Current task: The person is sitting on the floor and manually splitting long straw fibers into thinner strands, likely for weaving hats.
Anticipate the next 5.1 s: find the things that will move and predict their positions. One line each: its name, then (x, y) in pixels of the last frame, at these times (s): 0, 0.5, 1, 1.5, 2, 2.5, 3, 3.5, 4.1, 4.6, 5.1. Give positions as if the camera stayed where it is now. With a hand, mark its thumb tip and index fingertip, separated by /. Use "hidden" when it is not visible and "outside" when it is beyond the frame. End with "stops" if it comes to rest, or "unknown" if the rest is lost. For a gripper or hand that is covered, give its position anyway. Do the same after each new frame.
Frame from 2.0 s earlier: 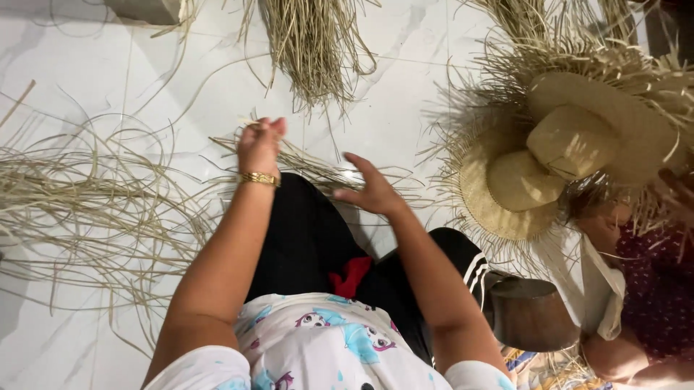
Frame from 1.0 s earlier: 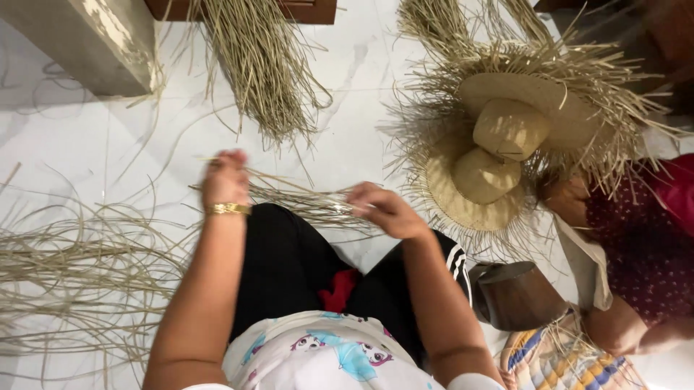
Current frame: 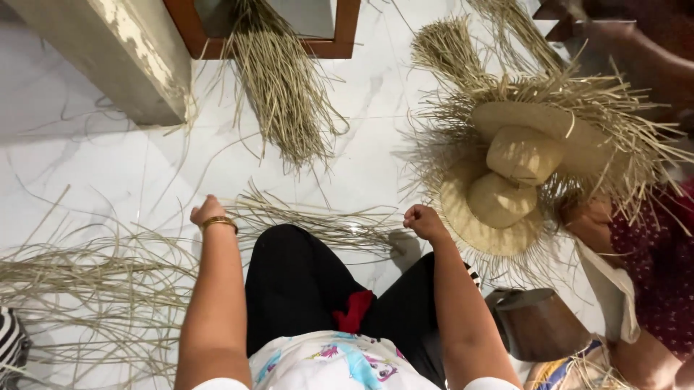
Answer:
left hand: (210, 194)/(199, 205) (364, 307)/(370, 284) (366, 300)/(374, 289) (364, 347)/(351, 342) (371, 291)/(366, 304) (374, 296)/(362, 310) (376, 299)/(363, 314) (383, 306)/(376, 318) (268, 181)/(267, 178) (265, 158)/(267, 160) (269, 154)/(266, 153)
right hand: (401, 223)/(403, 217) (409, 220)/(405, 221) (413, 225)/(405, 224) (383, 241)/(382, 240) (380, 247)/(381, 249) (381, 247)/(380, 248) (385, 255)/(381, 252) (397, 248)/(394, 247) (399, 244)/(394, 242) (395, 238)/(391, 239) (395, 235)/(390, 237)

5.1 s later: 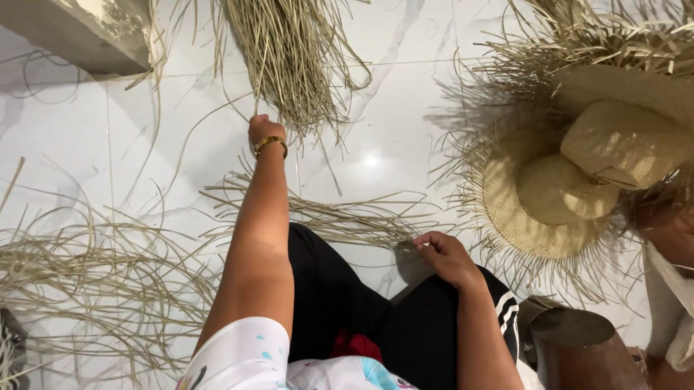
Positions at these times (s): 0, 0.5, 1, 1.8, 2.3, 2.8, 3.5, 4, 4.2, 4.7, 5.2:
long straw strand: (260, 81) (259, 84) (362, 214) (401, 294) (454, 270) (346, 234) (397, 238) (420, 228) (410, 248) (381, 258) (362, 246)
left hand: (273, 122)/(270, 119) (278, 123)/(278, 125) (380, 266)/(379, 263) (398, 293)/(396, 289) (378, 201)/(380, 202) (397, 241)/(389, 239) (342, 207)/(343, 202) (336, 211)/(339, 211) (395, 238)/(398, 231) (368, 221)/(383, 209) (303, 173)/(301, 166)
right hand: (422, 248)/(415, 247) (418, 248)/(413, 247) (387, 238)/(378, 243) (409, 310)/(412, 313) outside (462, 266)/(461, 249) (459, 278)/(450, 282) (513, 259)/(512, 253) (408, 260)/(404, 253) (407, 295)/(400, 295) (435, 321)/(432, 323)

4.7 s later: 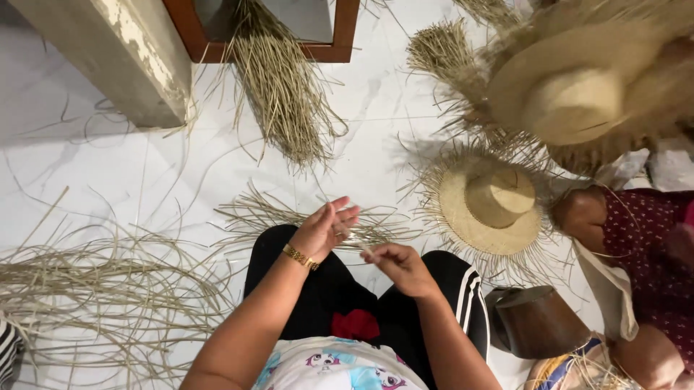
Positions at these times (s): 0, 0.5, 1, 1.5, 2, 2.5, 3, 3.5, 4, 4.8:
long straw strand: (351, 235) (336, 228) (311, 217) (320, 207) (301, 220) hidden hidden hidden hidden hidden
left hand: (339, 206)/(351, 203) (289, 182)/(288, 179) (220, 168)/(219, 165) (206, 166)/(206, 166) (177, 196)/(177, 194) (258, 187)/(255, 185) (297, 175)/(296, 177) (307, 164)/(305, 159) (300, 172)/(305, 173) (315, 147)/(314, 141)
right hand: (373, 259)/(368, 260) (396, 273)/(393, 275) (410, 269)/(406, 269) (441, 258)/(439, 258) (411, 239)/(412, 238) (400, 240)/(396, 236) (388, 236)/(390, 236) (388, 232)/(391, 235) (398, 219)/(410, 212) (399, 217)/(407, 213)

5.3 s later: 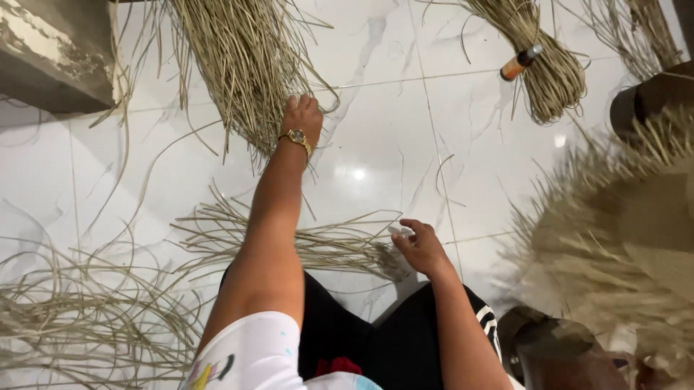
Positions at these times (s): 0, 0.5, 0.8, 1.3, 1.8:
long straw strand: hidden (371, 238) (373, 273) (419, 276) (377, 315)
left hand: (317, 117)/(314, 120) (370, 236)/(364, 237) (369, 273)/(364, 275) (294, 255)/(292, 257) (351, 313)/(340, 316)
right hand: (393, 235)/(403, 225) (377, 250)/(379, 251) (381, 278)/(383, 278) (625, 314)/(624, 289) (372, 323)/(366, 314)

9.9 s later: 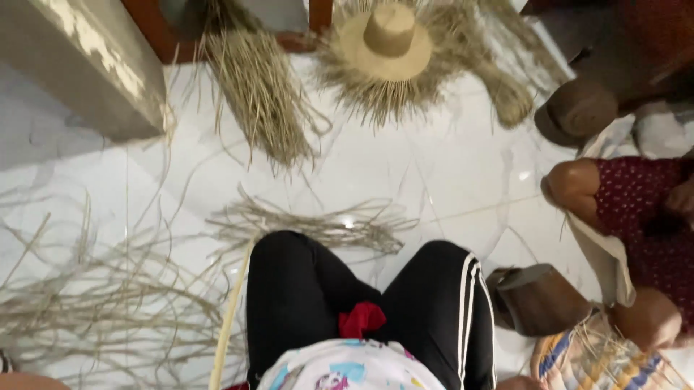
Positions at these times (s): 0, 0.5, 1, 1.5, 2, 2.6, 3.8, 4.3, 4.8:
long straw strand: (230, 314) (232, 298) (234, 279) (355, 252) (335, 249) (357, 200) (361, 194) (350, 233) (347, 219)

